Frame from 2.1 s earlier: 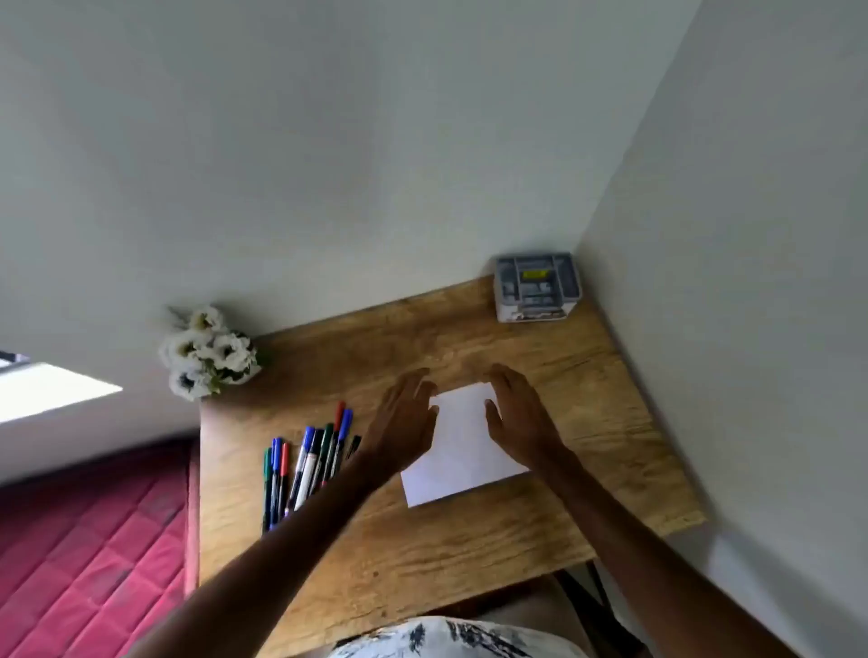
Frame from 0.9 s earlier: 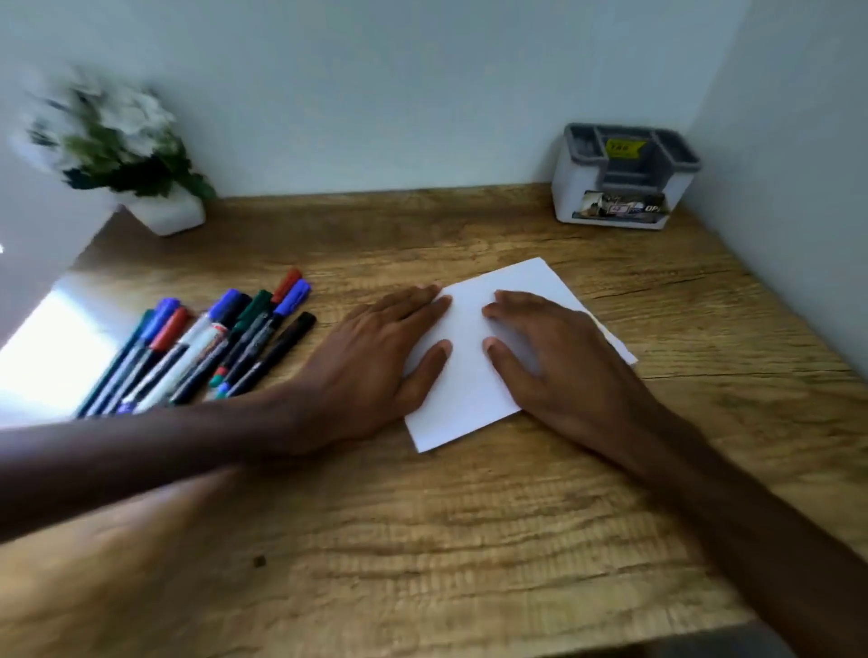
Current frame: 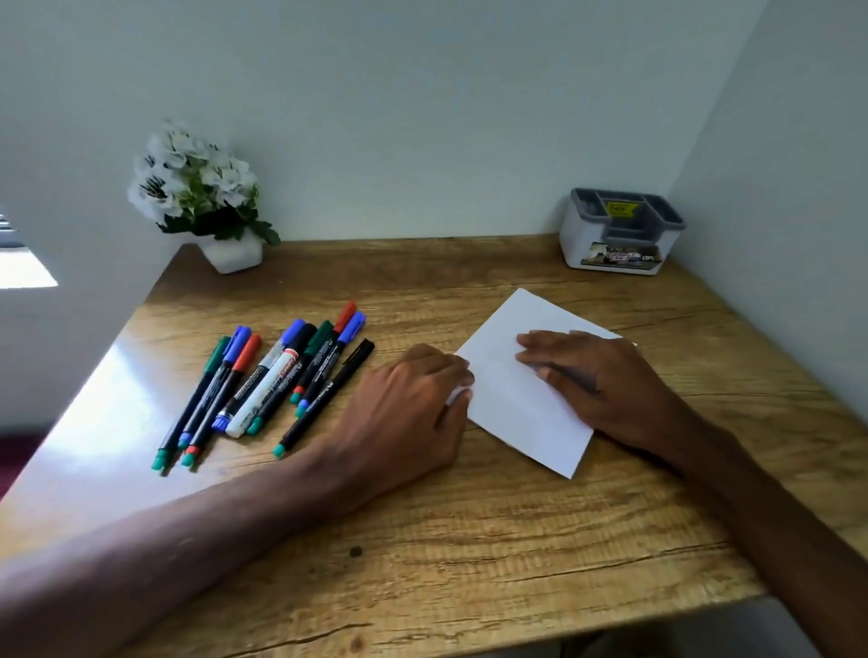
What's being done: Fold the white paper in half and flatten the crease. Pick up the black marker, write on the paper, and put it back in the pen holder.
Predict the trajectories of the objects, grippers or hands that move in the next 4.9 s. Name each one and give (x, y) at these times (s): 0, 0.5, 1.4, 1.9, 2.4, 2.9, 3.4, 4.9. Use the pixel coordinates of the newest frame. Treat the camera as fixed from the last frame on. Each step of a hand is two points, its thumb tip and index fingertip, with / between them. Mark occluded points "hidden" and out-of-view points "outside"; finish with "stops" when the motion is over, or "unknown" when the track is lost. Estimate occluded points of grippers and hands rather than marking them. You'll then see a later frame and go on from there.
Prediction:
black marker: (324, 399) (324, 399) (488, 345) (508, 324) (509, 322) (502, 345) (495, 356) (550, 300)
black marker cap: (361, 354) (361, 354) (424, 349) (457, 347) (451, 348) (449, 348) (458, 352) (420, 333)
left hand: (471, 389)/(478, 370) (334, 273)/(338, 280) (407, 328)/(418, 316) (468, 410)/(473, 392) (437, 356)/(444, 328) (439, 349)/(444, 333) (450, 357)/(456, 337) (420, 344)/(427, 349)
right hand: (547, 372)/(520, 350) (389, 383)/(369, 369) (492, 343)/(468, 326) (492, 342)/(486, 323) (498, 340)/(493, 320) (485, 351)/(476, 329) (477, 353)/(462, 336) (541, 287)/(511, 266)

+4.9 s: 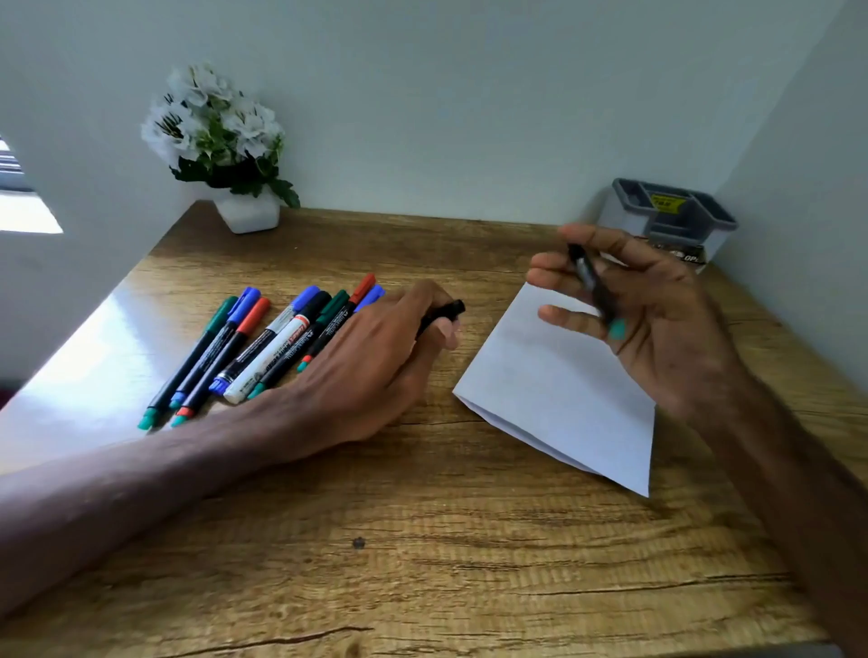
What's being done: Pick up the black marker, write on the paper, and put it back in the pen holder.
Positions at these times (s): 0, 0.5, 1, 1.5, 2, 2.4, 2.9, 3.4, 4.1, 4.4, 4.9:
folded white paper: (570, 383) (561, 385) (547, 358) (553, 359) stops
black marker: (594, 288) (589, 327) (578, 372) (576, 369) (576, 361) (567, 367) (567, 366) (570, 362) (570, 356) stops
black marker cap: (445, 312) (452, 330) stops
left hand: (450, 319)/(454, 327) (477, 397)/(455, 356) (495, 425)/(466, 353) (479, 415)/(468, 349) (472, 412)/(461, 350) (472, 411)/(453, 354) stops
right hand: (589, 269)/(558, 243) (533, 312)/(511, 318) (515, 385)/(496, 370) (509, 386)/(498, 371) (503, 399)/(493, 404) (487, 406)/(488, 411) (488, 405)/(488, 408) (491, 398)/(489, 404) (494, 389)/(489, 396) (494, 383)/(488, 391) (496, 378)/(496, 389)

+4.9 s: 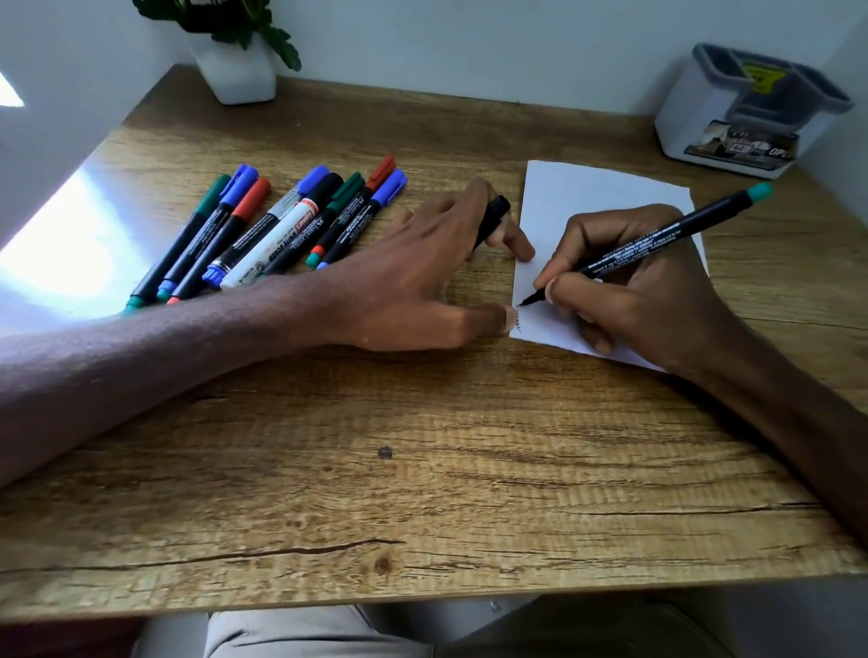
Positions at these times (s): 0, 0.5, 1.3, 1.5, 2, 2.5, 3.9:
folded white paper: (608, 261) (606, 290) stops
black marker: (646, 244) (677, 207) (685, 185) (674, 193) (618, 206) (640, 179) outside
black marker cap: (492, 216) (485, 180) (491, 203) (495, 206) (514, 212) (540, 186) outside
left hand: (519, 317)/(496, 252) (490, 190)/(502, 221) (513, 221)/(521, 209) (516, 223)/(527, 210) (525, 228)/(533, 234) (534, 210)/(558, 190) (563, 219)/(573, 211)
right hand: (545, 279)/(544, 291) (605, 214)/(565, 206) (606, 207)/(592, 200) (596, 215)/(583, 208) (558, 233)/(558, 215) (585, 209)/(576, 179) outside

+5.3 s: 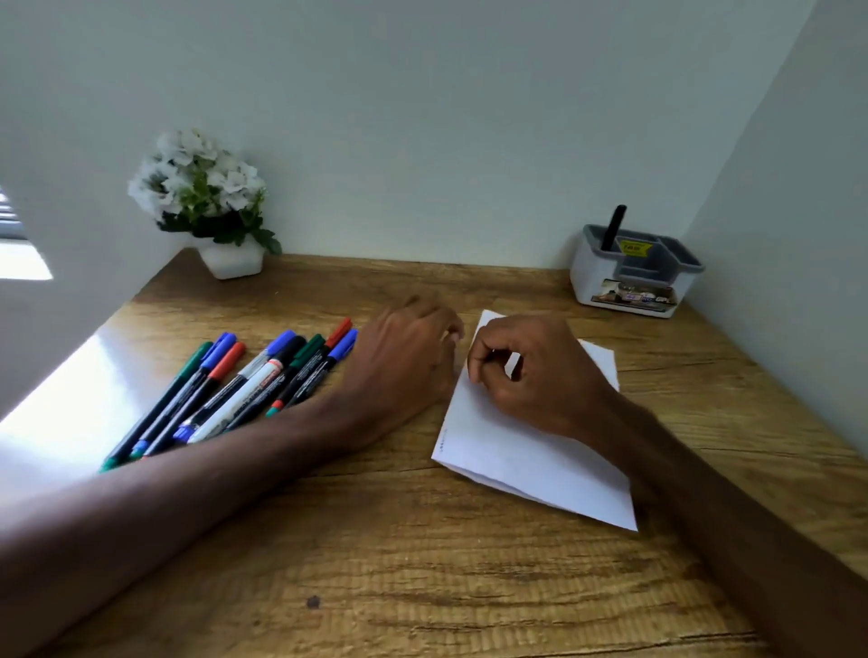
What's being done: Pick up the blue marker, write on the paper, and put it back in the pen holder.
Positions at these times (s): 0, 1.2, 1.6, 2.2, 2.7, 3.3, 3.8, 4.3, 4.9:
blue marker: (319, 372) (426, 348) (506, 322) (511, 348) (520, 329) (544, 373) (529, 378) stops
blue marker cap: (343, 345) (433, 290) (467, 308) (477, 343) (427, 323) (414, 332) (424, 353) stops
left hand: (448, 341)/(457, 333) (425, 293)/(433, 277) (456, 297)/(449, 287) (459, 342)/(458, 329) (416, 325)/(418, 333) (443, 442)/(456, 339) (448, 454)/(459, 360) (448, 454)/(457, 361) (448, 451)/(452, 360)
right hand: (491, 363)/(472, 379) (480, 320)/(464, 330) (480, 329)/(469, 328) (464, 345)/(456, 327) (518, 308)/(511, 309) (498, 367)/(476, 378) (471, 406)/(467, 409) (471, 416)/(463, 424) (468, 413)/(464, 423)

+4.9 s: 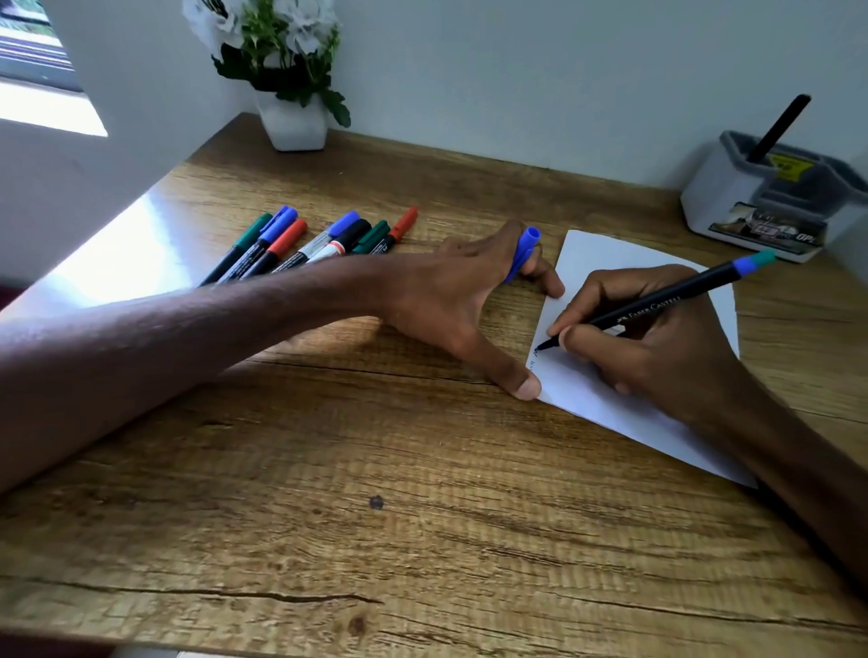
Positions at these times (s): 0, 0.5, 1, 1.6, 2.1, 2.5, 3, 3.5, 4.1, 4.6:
blue marker: (656, 300) (658, 294) (659, 291) (660, 287) (693, 263) (719, 238) (688, 253) (650, 259) (685, 240) (659, 233)
blue marker cap: (523, 251) (524, 250) (525, 251) (524, 251) (508, 203) (526, 237) (536, 257) (557, 267) (592, 240) (647, 149)
left hand: (531, 371)/(541, 272) (529, 376)/(540, 276) (533, 373)/(551, 277) (533, 381)/(549, 279) (530, 228)/(542, 249) (533, 254)/(507, 271) (536, 269)/(527, 279) (561, 276)/(530, 291) (595, 248)/(552, 268) (668, 190)/(634, 204)
right hand: (557, 333)/(555, 342) (564, 323)/(562, 333) (564, 314)/(565, 328) (566, 306)/(566, 321) (595, 273)/(591, 270) (666, 227)/(627, 219) (631, 246)/(601, 240) (592, 268)/(585, 257) (624, 250)/(619, 225) (650, 225)/(655, 198)

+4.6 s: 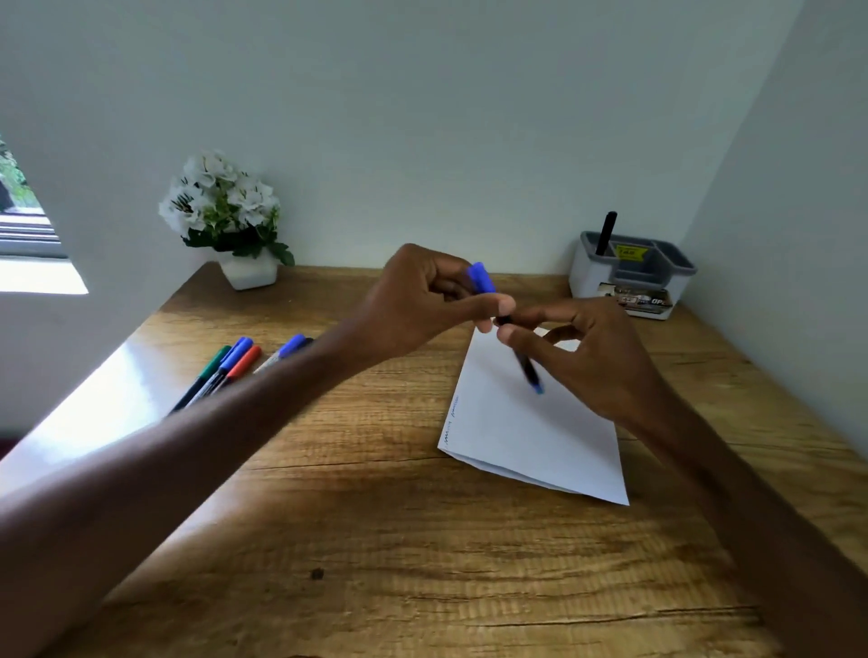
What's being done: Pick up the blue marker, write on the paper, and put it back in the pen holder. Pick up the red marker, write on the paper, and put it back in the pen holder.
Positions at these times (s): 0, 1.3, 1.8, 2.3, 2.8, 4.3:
blue marker: (507, 330) (618, 244) (610, 248) stops
blue marker cap: (481, 279) (624, 236) (614, 242) stops
red marker: (311, 369) (311, 369) (311, 369) (311, 369) (313, 380) (486, 334)
red marker cap: (345, 338) (345, 338) (345, 338) (354, 341) (363, 343) (475, 313)
left hand: (507, 301)/(491, 310) (494, 339)/(492, 332) (482, 329)/(486, 329) (379, 319)/(381, 294) (367, 313)/(374, 292) (470, 304)/(470, 300)
right hand: (502, 324)/(495, 309) (631, 232)/(631, 226) (569, 280)/(548, 285) (470, 380)/(461, 400) (463, 383)/(454, 403) (481, 316)/(467, 315)

